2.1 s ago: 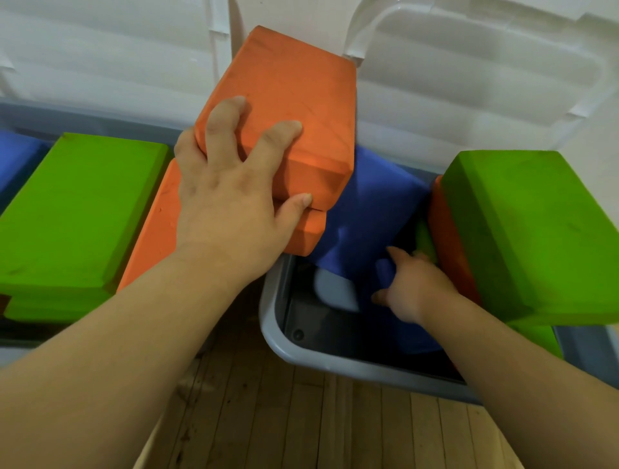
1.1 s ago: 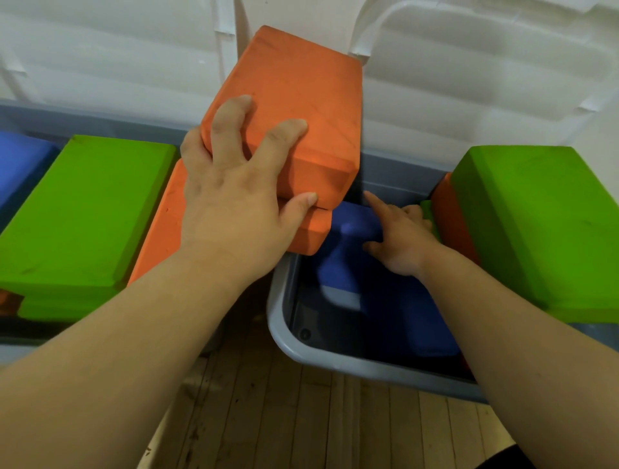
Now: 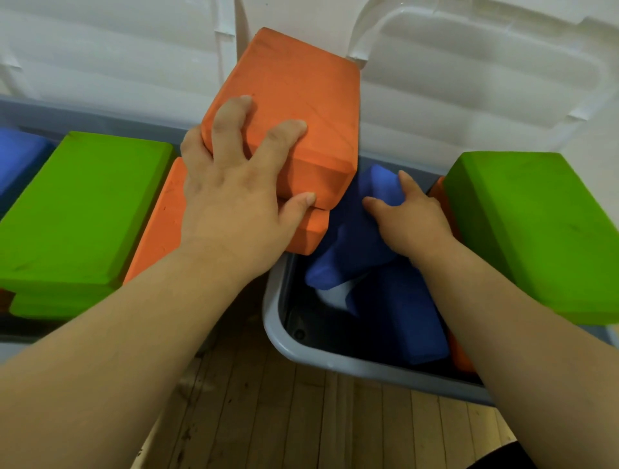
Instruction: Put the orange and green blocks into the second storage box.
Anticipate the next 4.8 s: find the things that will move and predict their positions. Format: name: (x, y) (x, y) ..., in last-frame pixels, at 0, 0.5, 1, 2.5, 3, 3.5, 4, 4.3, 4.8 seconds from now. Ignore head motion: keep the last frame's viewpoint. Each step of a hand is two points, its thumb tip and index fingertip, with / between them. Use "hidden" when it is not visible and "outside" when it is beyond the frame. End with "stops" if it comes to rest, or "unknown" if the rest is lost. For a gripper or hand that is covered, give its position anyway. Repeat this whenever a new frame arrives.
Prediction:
orange foam block: (290, 112) (290, 117) (280, 116) (325, 113) (393, 109) (407, 124) (430, 216) (435, 205) (423, 187)
orange foam block: (309, 230) (309, 230) (309, 230) (301, 233) (280, 163) stops
blue foam block: (356, 230) (370, 225) (350, 258) (360, 297) stops
left hand: (308, 194)/(291, 122) (308, 195)/(291, 122) (308, 193)/(291, 120) (308, 220)/(235, 87) (309, 216)/(286, 165) (311, 214)/(287, 167) (332, 230)/(289, 164) (334, 228)/(294, 164) (332, 224)/(290, 163)
right hand: (369, 195)/(406, 169) (372, 200)/(413, 163) (346, 239)/(387, 188) (368, 150)/(397, 125) (430, 144)/(461, 85) (416, 183)/(452, 111) (391, 240)/(422, 175) (395, 260)/(417, 173) (380, 220)/(422, 135)

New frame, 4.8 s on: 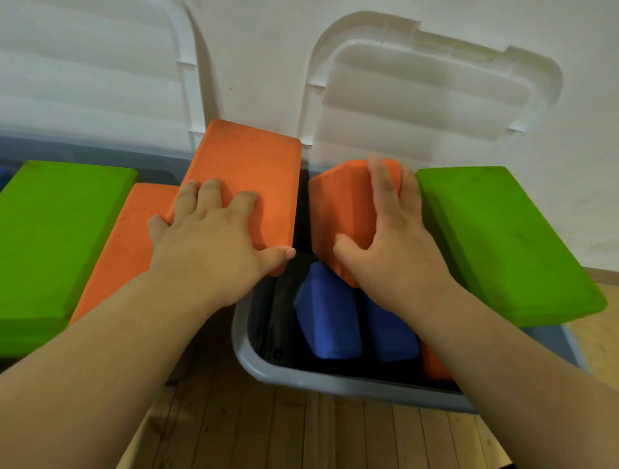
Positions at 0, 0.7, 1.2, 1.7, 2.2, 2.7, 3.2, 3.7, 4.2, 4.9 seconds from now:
orange foam block: (350, 213) (378, 197) (367, 205) (362, 212) (354, 225) stops
orange foam block: (247, 189) (246, 189) (246, 190) (245, 192) (277, 194) (336, 216) (342, 188) (324, 193) (318, 188) (305, 193)
left hand: (294, 243)/(253, 185) (295, 246)/(259, 185) (295, 246)/(257, 184) (291, 245)/(254, 184) (282, 251)/(252, 167) (335, 226)/(305, 152) (334, 228)/(329, 156) (315, 223)/(308, 160) (306, 216)/(307, 163) (290, 217)/(288, 167)
right hand: (340, 237)/(373, 156) (370, 187)/(395, 145) (372, 205)/(386, 193) (357, 239)/(367, 222) (307, 261)/(317, 191) (347, 249)/(366, 187) (378, 201)/(373, 169) (346, 207)/(348, 172) (340, 200)/(341, 174) (331, 273)/(350, 255)

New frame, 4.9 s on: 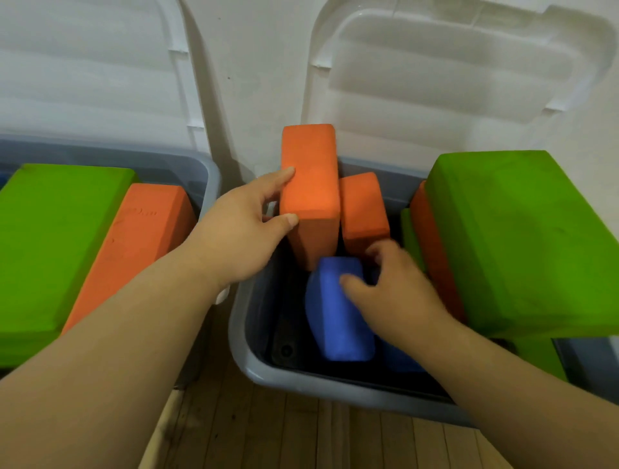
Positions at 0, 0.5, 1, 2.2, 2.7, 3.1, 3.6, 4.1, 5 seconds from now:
orange foam block: (364, 211) (364, 211) (364, 211) (390, 221) (392, 222) (371, 225) (355, 221) (367, 226) (371, 228)
orange foam block: (310, 189) (319, 190) (323, 191) (324, 184) (328, 214) (323, 216) (309, 213) (310, 218) (325, 223)
blue foam block: (339, 309) (328, 304) (295, 308) (306, 319) (320, 318) (317, 314) (306, 308) (304, 316) (320, 333)
blue foam block: (401, 358) (401, 358) (401, 358) (393, 336) (396, 339) (381, 349) (396, 347) stops
left hand: (294, 215)/(291, 160) (302, 214)/(305, 170) (306, 212)/(310, 169) (351, 217)/(326, 187) (339, 264)/(336, 214) (317, 283)/(320, 227) (293, 310)/(299, 232) (301, 313)/(308, 237) (318, 326)/(331, 246)
right hand: (341, 276)/(362, 255) (306, 321)/(334, 255) (287, 318)/(317, 261) (370, 278)/(388, 227) (369, 282)/(386, 231) (348, 296)/(357, 252) (316, 293)/(327, 227) (355, 277)/(362, 235) (357, 278)/(376, 235)

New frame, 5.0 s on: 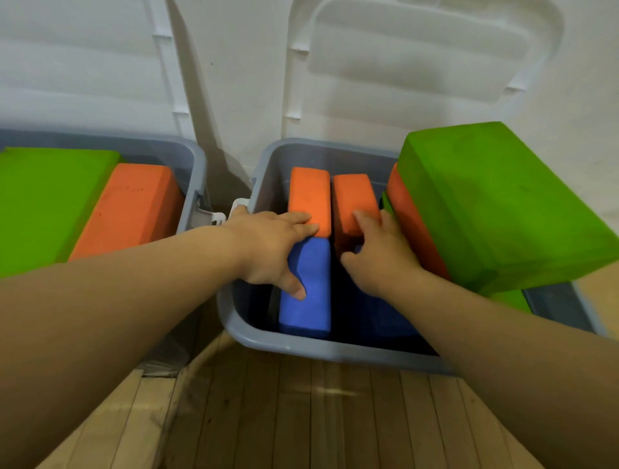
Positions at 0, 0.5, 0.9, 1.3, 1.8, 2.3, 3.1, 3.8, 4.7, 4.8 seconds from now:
orange foam block: (354, 203) (364, 214) stops
orange foam block: (309, 199) (306, 199) (309, 200) (307, 185) stops
blue foam block: (307, 287) (299, 288) (304, 289) (327, 293) stops
blue foam block: (385, 309) (358, 283) (352, 289) (355, 294) stops
green foam block: (498, 205) (498, 205) (498, 205) (498, 205) (501, 203) (484, 201) (384, 115) (446, 121) (515, 122) (500, 120)
orange foam block: (413, 220) (413, 220) (413, 220) (413, 220) (429, 254) (465, 285) (439, 220) (489, 194) (546, 190) (531, 191)
left hand: (306, 295)/(316, 222) (304, 296)/(313, 221) (305, 297)/(316, 223) (335, 261)/(328, 196) (464, 319)/(423, 205) (462, 307)/(409, 192) (385, 175)/(357, 86) (418, 203)/(422, 115) (494, 164)/(497, 61) (484, 152)/(484, 53)
right hand: (343, 253)/(359, 213) (333, 262)/(375, 238) (337, 288)/(366, 242) (410, 284)/(402, 208) (498, 228)/(521, 162) (494, 211)/(524, 164) (463, 232)/(511, 216) (505, 213)/(545, 163) (548, 179)/(599, 112) (534, 171)/(575, 115)

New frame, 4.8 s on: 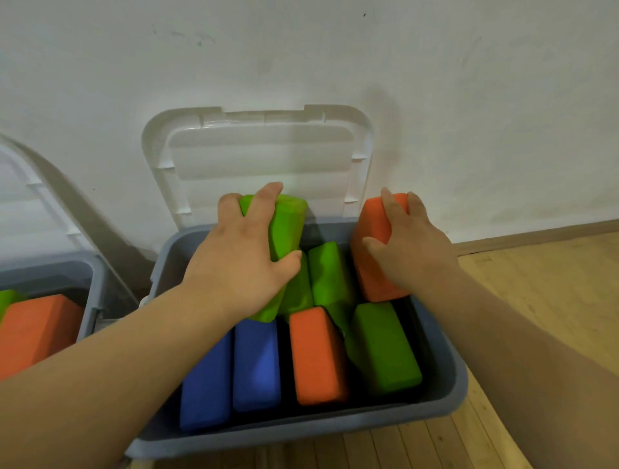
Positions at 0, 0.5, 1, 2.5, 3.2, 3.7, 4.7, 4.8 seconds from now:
green foam block: (276, 247) (218, 264) (153, 315) (193, 332) (212, 341) (205, 342) (166, 340) (166, 341)
orange foam block: (380, 247) (358, 250) (354, 257) (346, 245) (374, 249) (369, 251) (381, 250) (381, 250)
orange foam block: (318, 355) (318, 355) (318, 355) (318, 355) (318, 355) (318, 355) (298, 358) (299, 358)
left hand: (298, 250)/(276, 179) (262, 269)/(223, 208) (233, 330)/(194, 268) (246, 335)/(206, 276) (250, 330)/(215, 261) (241, 325)/(205, 260) (218, 317)/(174, 260) (218, 317)/(176, 261)
right hand: (371, 235)/(390, 186) (335, 246)/(350, 201) (324, 346)/(338, 328) (331, 295)/(336, 249) (373, 263)/(388, 225) (362, 271)/(373, 230) (292, 357)/(304, 315) (284, 360)/(297, 321)

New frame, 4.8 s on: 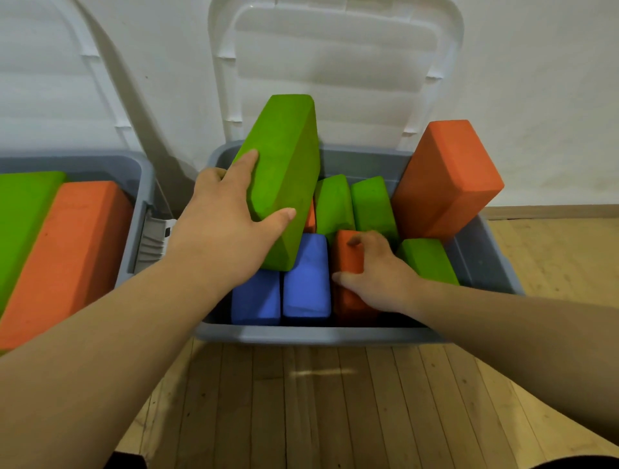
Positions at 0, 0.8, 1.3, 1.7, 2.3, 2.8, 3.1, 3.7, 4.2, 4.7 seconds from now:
green foam block: (280, 176) (278, 176) (273, 174) (273, 173) (285, 174) (286, 162) (177, 107) (214, 137) (309, 185) (283, 177)
orange foam block: (447, 181) (447, 181) (447, 181) (447, 181) (440, 166) (428, 144) (335, 198) (322, 241) (313, 285) (313, 285)
left hand: (292, 205)/(248, 143) (283, 205)/(242, 141) (279, 209)/(238, 144) (276, 204)/(236, 142) (296, 213)/(258, 148) (293, 191)/(246, 136) (167, 124)/(115, 109) (200, 142)/(158, 125) (274, 194)/(250, 165) (257, 183)/(240, 135)
right hand: (333, 277)/(346, 245) (368, 227)/(370, 222) (369, 219)/(365, 206) (346, 212)/(365, 189) (386, 185)/(403, 150) (419, 172)/(448, 88) (348, 237)/(348, 166) (324, 247)/(345, 184) (346, 192)/(348, 166) (325, 177)/(320, 160)

